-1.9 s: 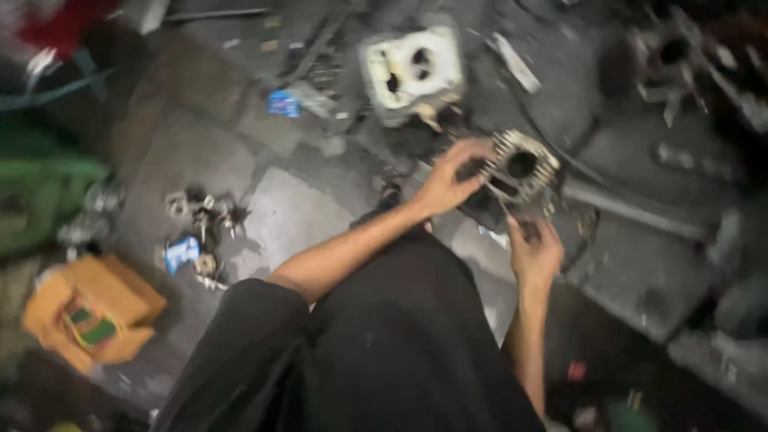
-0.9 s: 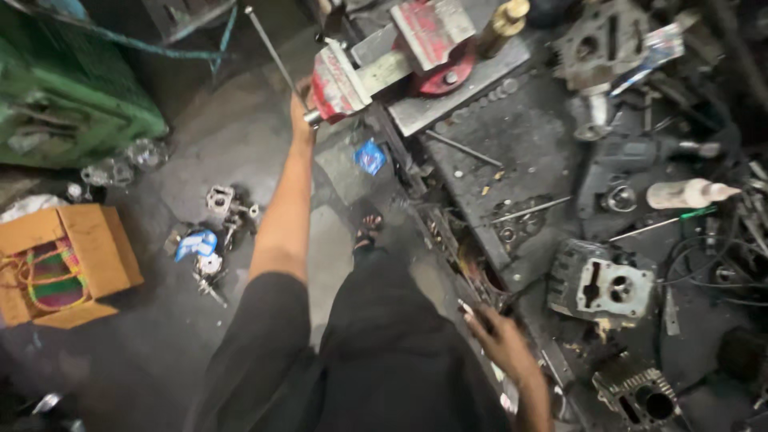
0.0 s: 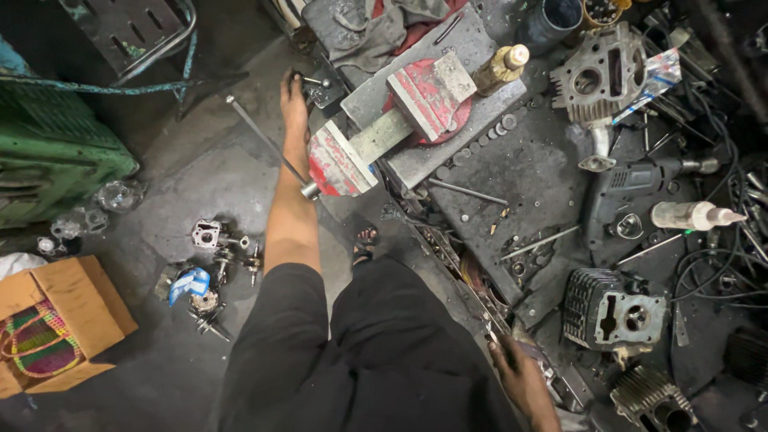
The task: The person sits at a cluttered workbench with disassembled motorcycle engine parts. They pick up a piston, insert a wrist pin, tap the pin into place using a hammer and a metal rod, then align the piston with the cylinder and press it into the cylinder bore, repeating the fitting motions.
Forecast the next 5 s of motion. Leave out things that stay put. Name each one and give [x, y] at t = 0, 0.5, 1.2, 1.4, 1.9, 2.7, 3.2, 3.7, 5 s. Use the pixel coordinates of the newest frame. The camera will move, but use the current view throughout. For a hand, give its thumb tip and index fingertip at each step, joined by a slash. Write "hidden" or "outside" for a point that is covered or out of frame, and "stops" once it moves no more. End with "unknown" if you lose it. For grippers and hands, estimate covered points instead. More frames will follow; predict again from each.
thin metal scraper tool: [500, 343] [496, 345] outside outside outside outside outside outside [675, 429]
left hand: [296, 53]/[290, 41] [290, 112]/[300, 117] [535, 397]/[525, 385] outside/[586, 429] outside/[630, 425] [628, 402]/[640, 399] [644, 402]/[671, 386] [656, 388]/[671, 381] [648, 429]/[686, 382]
right hand: [494, 348]/[500, 338] [490, 348]/[494, 341] outside/[555, 425] outside outside outside outside outside outside

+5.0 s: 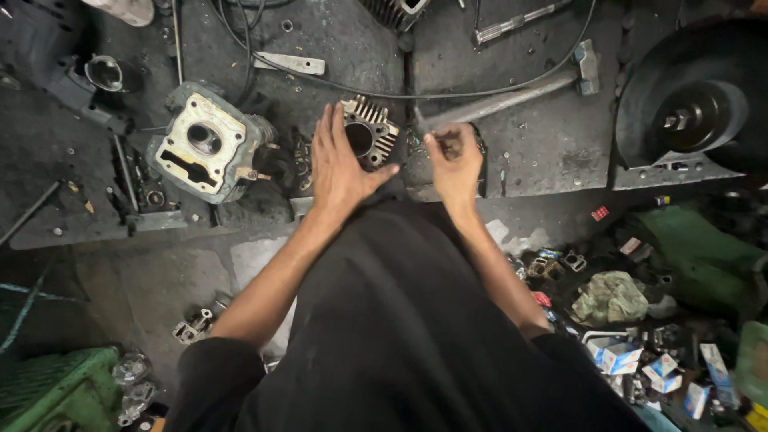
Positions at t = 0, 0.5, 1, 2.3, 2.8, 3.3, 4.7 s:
small finned engine cylinder: [364, 136] [364, 112] [364, 106] [367, 103] [364, 94] [366, 92] [352, 110]
thin metal scraper tool: [427, 130] [415, 140] [393, 153] [421, 122] [406, 137] [410, 113] [397, 126]
left hand: [391, 168]/[339, 107] [328, 143]/[350, 83] [392, 155]/[340, 86] [400, 145]/[355, 79] [380, 148]/[356, 66] [373, 142]/[369, 75] [343, 154]/[318, 88]
right hand: [428, 138]/[440, 134] [411, 149]/[415, 132] [393, 157]/[390, 145] [423, 115]/[427, 106] [402, 137]/[406, 126] [409, 117]/[414, 108] [396, 130]/[396, 118]

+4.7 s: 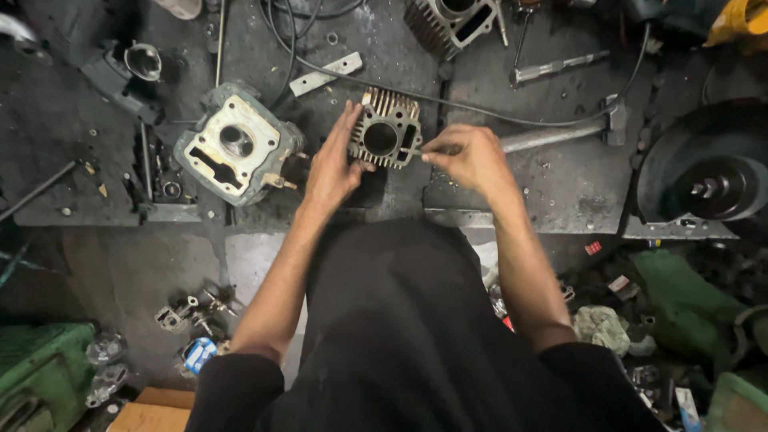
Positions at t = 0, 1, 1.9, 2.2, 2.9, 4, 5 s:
small finned engine cylinder: [386, 131] [410, 96] stops
thin metal scraper tool: [427, 151] [435, 139] [460, 108] [458, 99] [434, 138] [455, 116] [470, 96]
left hand: [369, 170]/[356, 104] [410, 147]/[396, 65] [411, 144]/[394, 64] [411, 143]/[393, 63] [405, 148]/[397, 67] [408, 144]/[396, 64] [426, 126]/[385, 67]
right hand: [426, 155]/[428, 143] [436, 146]/[440, 140] [450, 115]/[454, 104] [452, 112]/[458, 100] [432, 137]/[438, 130] [442, 122]/[449, 115] [461, 102]/[469, 93]

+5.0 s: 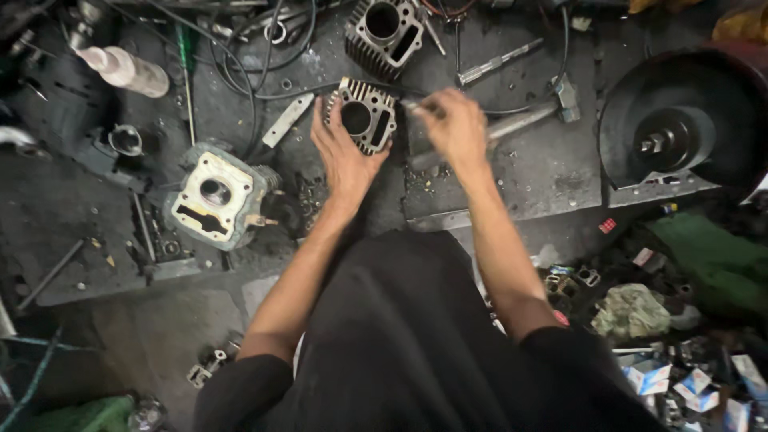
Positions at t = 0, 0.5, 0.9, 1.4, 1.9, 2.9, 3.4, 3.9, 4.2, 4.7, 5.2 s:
small finned engine cylinder: [362, 116] [358, 125] [360, 125] [361, 125] [358, 124] [362, 133] [368, 128] [367, 128] [365, 129] [361, 132] [359, 113]
thin metal scraper tool: [420, 108] [395, 156] [383, 160] [379, 160] [389, 152] [400, 158] [403, 158] [405, 154] [414, 143] [438, 137] [395, 152]
left hand: [388, 143]/[335, 100] [360, 171]/[351, 99] [360, 165]/[356, 100] [361, 163]/[354, 99] [367, 163]/[354, 97] [387, 153]/[360, 99] [389, 157]/[377, 109] [388, 148]/[378, 111] [401, 142]/[362, 89] [381, 165]/[333, 109] [388, 162]/[364, 122]
right hand: [413, 114]/[418, 105] [393, 160]/[397, 151] [383, 156]/[387, 148] [383, 152]/[388, 145] [386, 148]/[389, 139] [394, 167]/[396, 147] [396, 166]/[397, 159] [400, 160]/[401, 153] [408, 148]/[410, 143] [436, 149]/[438, 134] [396, 155]/[398, 145]

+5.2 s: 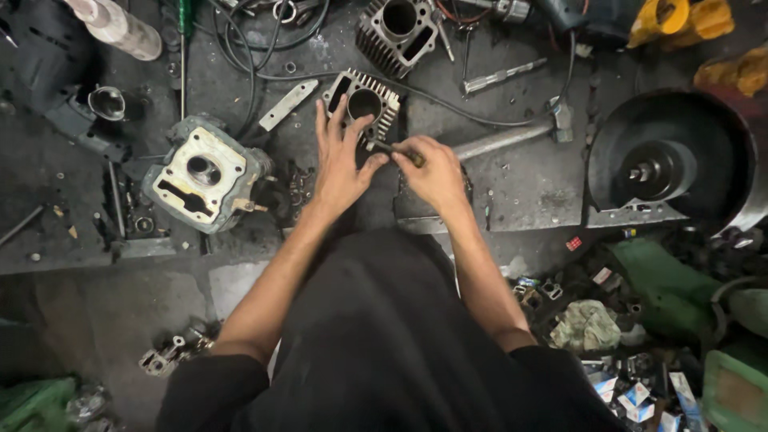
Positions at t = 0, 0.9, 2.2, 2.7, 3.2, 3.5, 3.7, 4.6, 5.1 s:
thin metal scraper tool: [395, 151] [409, 139] [410, 145] [407, 141] [415, 125] [415, 122] [417, 120] [425, 137] [390, 154]
left hand: [386, 160]/[368, 117] [398, 139]/[364, 119] [402, 146]/[366, 116] [397, 136]/[378, 83] [402, 120]/[372, 88] [401, 117]/[372, 87] [402, 116]/[372, 86] [395, 146]/[348, 81] [376, 162]/[358, 83]
right hand: [396, 154]/[399, 144] [405, 148]/[405, 143] [405, 155]/[407, 152] [400, 146]/[402, 135] [409, 130]/[410, 121] [409, 128]/[409, 116] [411, 128]/[413, 114] [426, 141]/[430, 127] [386, 159]/[391, 148]

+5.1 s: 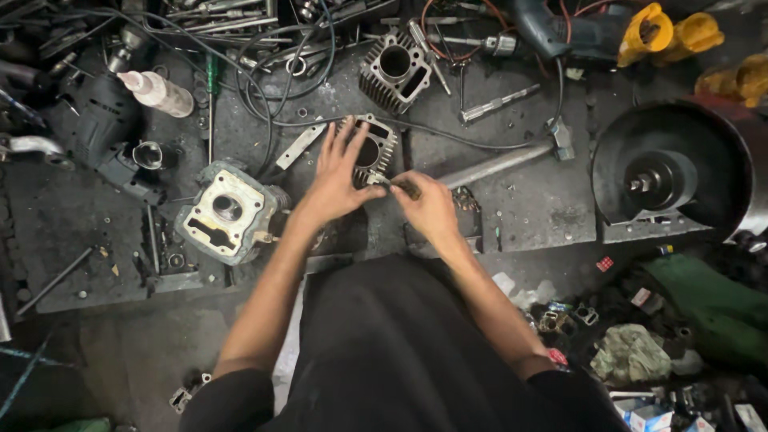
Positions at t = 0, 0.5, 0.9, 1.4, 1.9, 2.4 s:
thin metal scraper tool: [396, 184] [415, 159] [417, 152] [428, 151] [391, 178] [407, 157]
left hand: [383, 191]/[362, 122] [401, 154]/[378, 121] [403, 146]/[380, 115] [388, 178]/[359, 125] [373, 187]/[339, 125] [372, 187]/[340, 127]
right hand: [393, 188]/[397, 178] [405, 163]/[411, 153] [408, 156]/[414, 146] [427, 161]/[432, 153] [392, 180]/[395, 171] [397, 167]/[400, 156]

